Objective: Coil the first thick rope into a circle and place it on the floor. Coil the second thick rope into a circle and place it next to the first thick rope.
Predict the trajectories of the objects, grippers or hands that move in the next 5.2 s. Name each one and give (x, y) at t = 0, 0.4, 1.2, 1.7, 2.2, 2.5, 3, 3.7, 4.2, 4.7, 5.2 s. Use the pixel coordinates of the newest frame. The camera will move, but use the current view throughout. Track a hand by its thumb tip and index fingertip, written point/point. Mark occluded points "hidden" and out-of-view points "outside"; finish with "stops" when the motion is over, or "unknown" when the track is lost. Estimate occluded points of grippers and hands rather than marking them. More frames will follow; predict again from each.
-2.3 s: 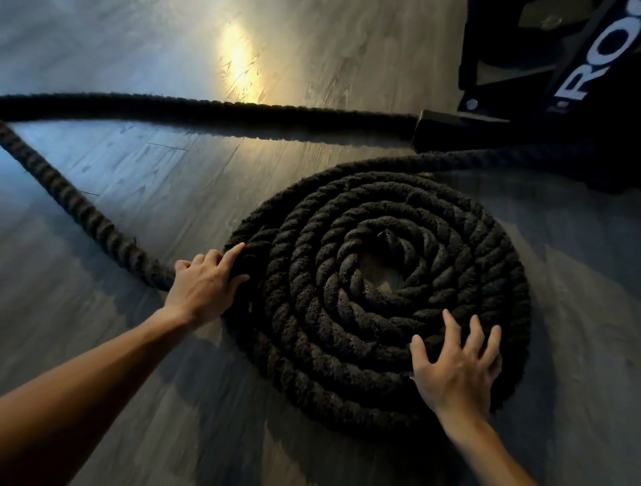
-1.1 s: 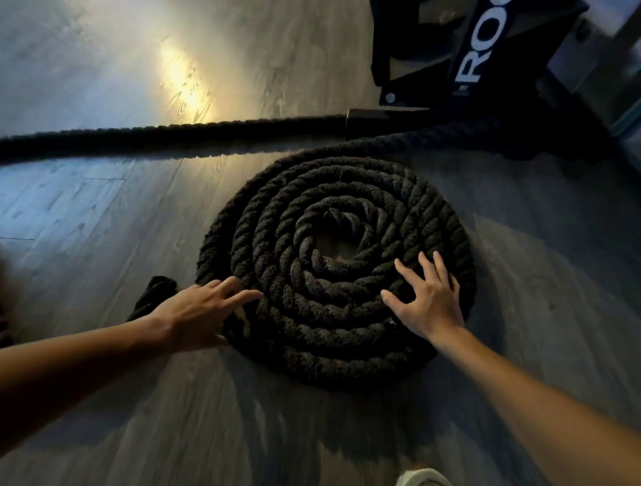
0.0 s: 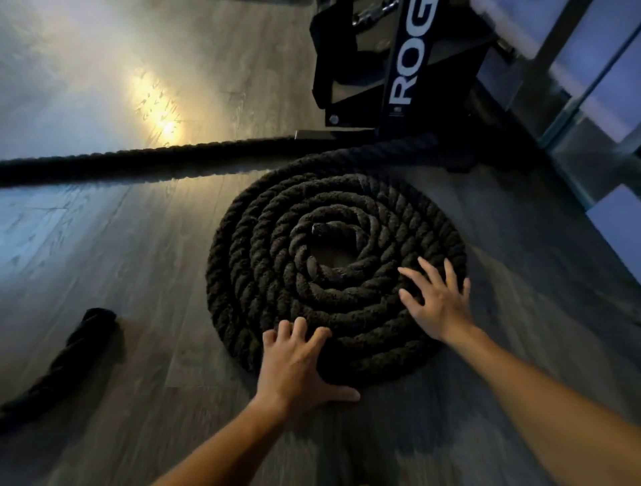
first thick black rope: (335, 266) (336, 270) (399, 277) (426, 265) (416, 245) (428, 239) (464, 234) (499, 244) (323, 268) stops
second thick black rope: (120, 165) (120, 165) (120, 165) (120, 165) (120, 165) (120, 165) (120, 165) (120, 165) (120, 165) outside outside
left hand: (351, 386)/(320, 335) (236, 299)/(220, 271) (303, 312)/(271, 279) (354, 321)/(318, 290) (316, 272)/(298, 248) (341, 289)/(313, 257) (364, 264)/(334, 246) (365, 296)/(362, 280) (20, 377)/(34, 352) (62, 404)/(44, 396) (233, 367)/(217, 366)
right hand: (402, 291)/(403, 270) (383, 321)/(408, 301) (428, 340)/(449, 316) (484, 301)/(489, 282) (357, 351)/(369, 295) (412, 360)/(403, 301) (414, 337)/(419, 279) (419, 301)/(423, 278) (182, 348)/(185, 321) (163, 380)/(172, 359) (217, 303)/(235, 329)

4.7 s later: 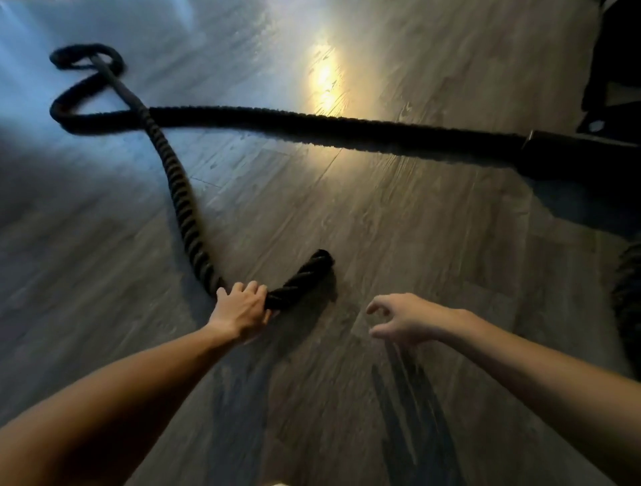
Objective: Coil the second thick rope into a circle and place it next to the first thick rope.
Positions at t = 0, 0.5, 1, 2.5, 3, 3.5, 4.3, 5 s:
second thick black rope: (170, 170) (213, 213) (231, 232) (321, 438) (353, 442) (352, 435) (373, 355) (377, 347)
left hand: (276, 309)/(262, 297) (455, 354)/(422, 342) (343, 331)/(347, 299) (337, 362)/(379, 366) (376, 367)/(375, 363) (345, 380)/(363, 359) (414, 353)/(380, 348) (375, 385)/(390, 349)
right hand: (366, 330)/(366, 315) (429, 284)/(426, 314) (508, 287)/(517, 306) (470, 406)/(492, 357) (461, 369)/(464, 320) (455, 359)/(455, 316) (423, 350)/(439, 320) (388, 335)/(448, 308)

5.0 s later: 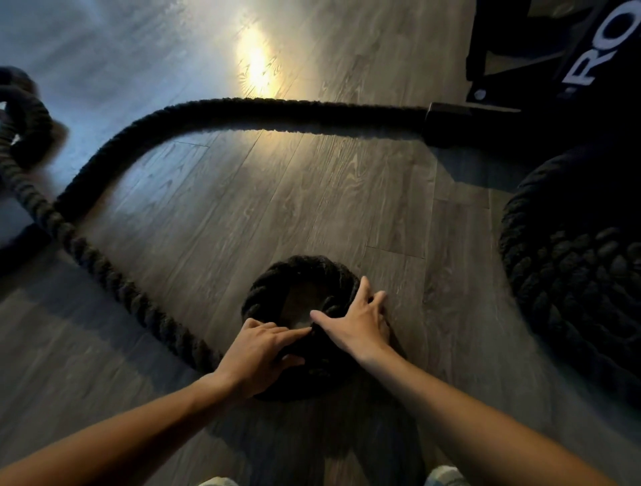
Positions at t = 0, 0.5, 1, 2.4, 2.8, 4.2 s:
second thick black rope: (301, 326) (322, 323) (355, 376) (363, 359) (357, 357) (367, 351)
left hand: (302, 361)/(314, 325) (293, 360)/(311, 327) (300, 365)/(329, 356) unknown
right hand: (312, 312)/(367, 277) (339, 306)/(374, 270) (369, 327)/(364, 270) (376, 298)/(351, 243) (347, 317)/(340, 259) (381, 294)/(364, 245)

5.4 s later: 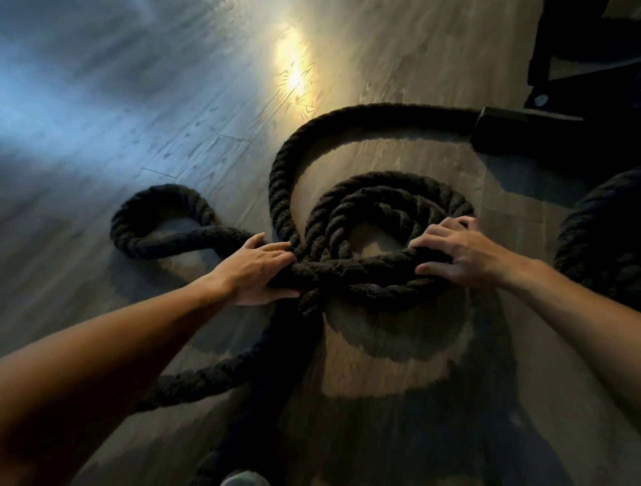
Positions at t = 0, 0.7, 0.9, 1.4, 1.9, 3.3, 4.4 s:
second thick black rope: (351, 266) (366, 272) (370, 270) (378, 289) (386, 283) (411, 291) (378, 280)
left hand: (298, 297)/(293, 263) (461, 384)/(411, 363) (430, 353)/(410, 339) (331, 312)/(358, 264) (413, 337)/(389, 299) (400, 339)/(399, 287) (184, 271)/(153, 269)
right hand: (416, 268)/(409, 249) (418, 278)/(432, 245) (448, 293)/(445, 254) (415, 378)/(434, 326) (423, 275)/(478, 268) (458, 295)/(501, 282) (340, 304)/(344, 292)

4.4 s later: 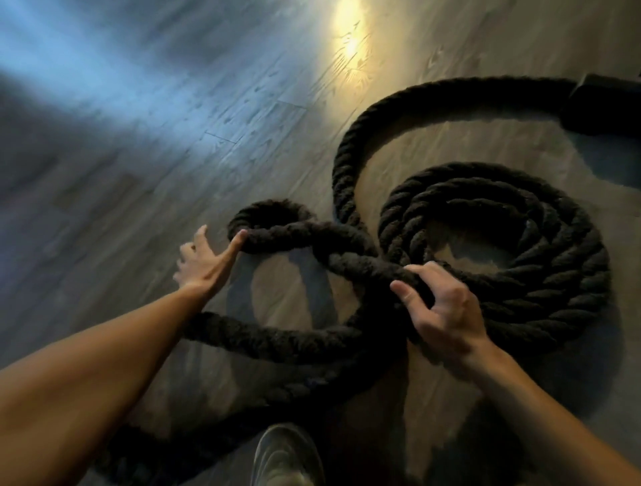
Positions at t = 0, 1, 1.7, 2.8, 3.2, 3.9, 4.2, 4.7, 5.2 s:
second thick black rope: (441, 261) (441, 235) (470, 237) (462, 245) (460, 244) (452, 270) (455, 271) (457, 274) (467, 255)
left hand: (243, 233)/(214, 229) (310, 256)/(301, 234) (427, 265)/(422, 257) unknown
right hand: (397, 281)/(401, 269) (518, 199)/(486, 239) (488, 289)/(478, 301) (513, 376)/(459, 356) (421, 320)/(438, 271) (389, 400)/(414, 313) (381, 304)/(404, 269) (348, 372)/(355, 327) (484, 267)/(564, 259)

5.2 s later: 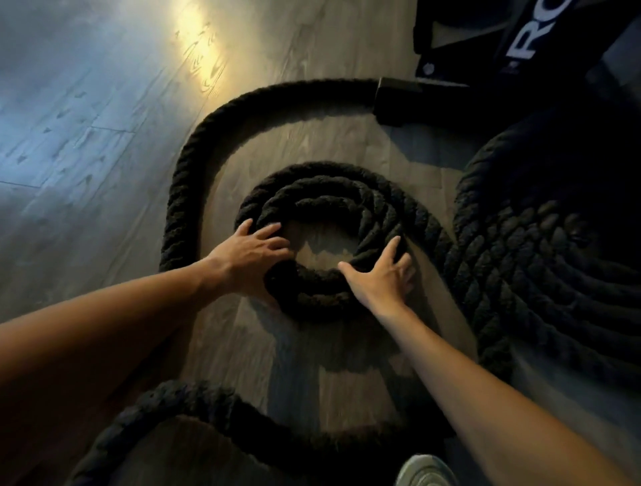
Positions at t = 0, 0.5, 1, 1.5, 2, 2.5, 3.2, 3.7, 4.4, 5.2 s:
second thick black rope: (322, 256) (318, 312) (317, 312) (304, 321) (296, 318) (295, 302) (278, 266) (280, 267) (281, 257) (283, 291)
left hand: (281, 308)/(299, 252) (302, 360)/(310, 323) (269, 299)/(288, 282) (331, 317)/(301, 302) (283, 348)/(288, 305) (238, 381)/(279, 299) (276, 338)/(274, 262) (272, 348)/(278, 268) (251, 347)/(282, 259) (214, 377)/(262, 295)
right hand: (339, 263)/(397, 238) (337, 269)/(336, 227) (353, 280)/(361, 250) (391, 298)/(402, 267) (360, 288)/(377, 261) (326, 323)/(356, 289) (325, 256)/(340, 221) (287, 327)/(313, 283) (326, 284)/(327, 246) (345, 317)/(364, 281)

